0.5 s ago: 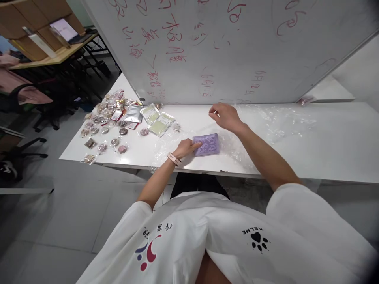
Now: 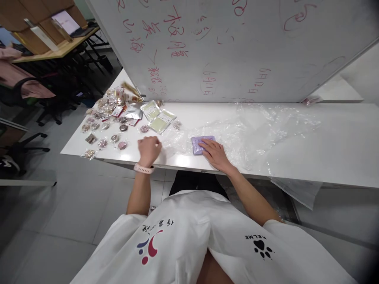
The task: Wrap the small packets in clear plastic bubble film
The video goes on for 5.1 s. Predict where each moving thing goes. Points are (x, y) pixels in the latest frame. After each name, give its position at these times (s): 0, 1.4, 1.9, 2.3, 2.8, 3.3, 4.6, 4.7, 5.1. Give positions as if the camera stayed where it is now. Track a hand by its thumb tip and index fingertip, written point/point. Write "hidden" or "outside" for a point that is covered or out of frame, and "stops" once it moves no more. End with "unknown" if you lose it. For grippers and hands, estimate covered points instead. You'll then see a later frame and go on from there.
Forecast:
purple packet: (203, 145) (204, 145) (204, 147) (203, 148) (205, 131) (205, 131) (320, 94) stops
clear plastic film sheet: (201, 142) (218, 138) (211, 138) (205, 140) (203, 133) (205, 131) (320, 94) stops
left hand: (160, 143)/(159, 146) (216, 152)/(212, 139) (209, 155)/(210, 143) (206, 154)/(205, 141) (202, 126)/(194, 134) (196, 121)/(195, 123) (198, 120)/(199, 125) (198, 120)/(199, 125) (210, 128)/(208, 133)
right hand: (204, 150)/(198, 144) (228, 144)/(229, 145) (203, 145)/(199, 146) (202, 147)/(200, 148) (207, 128)/(208, 129) (202, 133)/(208, 127) (322, 85)/(324, 84) (324, 88)/(333, 85) (279, 131)/(278, 122)

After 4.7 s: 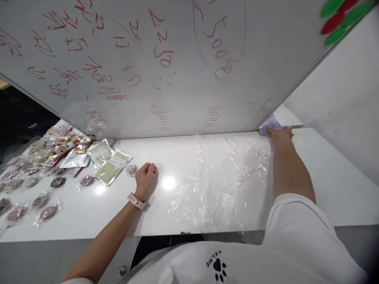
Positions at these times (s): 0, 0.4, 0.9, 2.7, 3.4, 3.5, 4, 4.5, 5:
clear plastic film sheet: (222, 183) (222, 183) (196, 194) (188, 179) (192, 189) (190, 192) (193, 189) (189, 197) (182, 193)
bunch of green and silver sachets: (110, 162) (110, 162) (110, 162) (102, 156) (175, 196) (175, 198) (181, 207) (170, 211) (167, 205)
left hand: (154, 166)/(155, 172) (168, 175)/(167, 180) (127, 214)/(126, 219) (99, 156)/(94, 158) (170, 195)/(168, 181) (174, 205)/(169, 180) (171, 218)/(192, 196) (154, 185)/(152, 171) (134, 233)/(144, 218)
right hand: (271, 120)/(277, 117) (238, 175)/(237, 162) (253, 192)/(255, 180) (176, 189)/(177, 176) (220, 201)/(221, 190) (225, 216)/(227, 204) (218, 223)/(218, 211) (207, 226)/(206, 207) (171, 216)/(169, 199)

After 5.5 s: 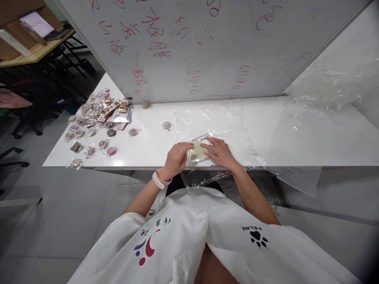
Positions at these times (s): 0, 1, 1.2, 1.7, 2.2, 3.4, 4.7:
clear plastic film sheet: (212, 142) (214, 137) (211, 136) (212, 133) (211, 132) (213, 135) (213, 140)
left hand: (186, 155)/(196, 151) (178, 171)/(195, 167) (182, 168)/(194, 166) (190, 139)/(189, 144) (188, 139)/(187, 143) (188, 148)/(187, 149) (182, 147)/(176, 150)
right hand: (206, 151)/(200, 145) (205, 152)/(201, 144) (205, 152)/(200, 145) (207, 149)/(201, 144) (236, 146)/(235, 150) (208, 144)/(204, 143) (197, 160)/(195, 147)

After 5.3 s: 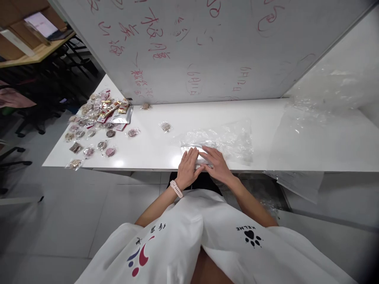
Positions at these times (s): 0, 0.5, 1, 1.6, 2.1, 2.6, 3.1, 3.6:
clear plastic film sheet: (218, 144) (221, 144) (206, 142) (198, 147) (199, 154) (204, 144) (203, 148) (221, 136)
bunch of green and silver sachets: (197, 155) (203, 154) (198, 154) (199, 159) (200, 167) (204, 145) (203, 148) (221, 136)
left hand: (203, 166)/(200, 150) (200, 164)/(202, 152) (200, 164)/(202, 153) (195, 166)/(200, 150) (195, 172)/(199, 160) (197, 138)/(192, 138) (194, 136)/(189, 131) (216, 136)/(216, 138)
right hand: (204, 164)/(201, 156) (247, 144)/(265, 140) unknown

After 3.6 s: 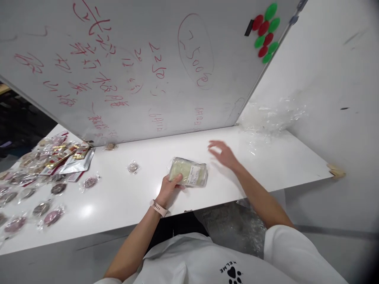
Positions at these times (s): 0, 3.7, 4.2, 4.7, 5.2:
large crumpled clear bubble film: (272, 118) hidden hidden hidden (198, 159)
left hand: (183, 174)/(186, 174) (209, 159)/(211, 159) (208, 157)/(209, 155) (168, 171)/(165, 164) (177, 195)/(177, 183)

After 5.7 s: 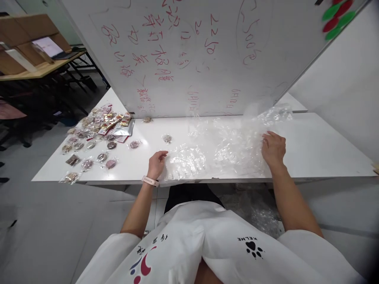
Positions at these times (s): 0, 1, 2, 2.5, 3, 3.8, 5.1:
large crumpled clear bubble film: (222, 148) (228, 146) (228, 146) (228, 146) (228, 146) (243, 150) (247, 148)
red and white packet: (121, 139) (121, 139) hidden hidden (183, 154) (185, 157) (186, 157)
left hand: (163, 158)/(169, 152) (129, 154)/(133, 150) (108, 134)/(99, 126) (109, 128)/(94, 119) (178, 159)/(176, 146) (175, 174)/(171, 160) (181, 155)/(183, 153)
right hand: (266, 139)/(261, 135) (195, 158)/(192, 151) (195, 157)/(192, 150) (195, 156)/(192, 150) (200, 152)/(197, 147) (196, 179)/(192, 167) (188, 158)/(184, 152)

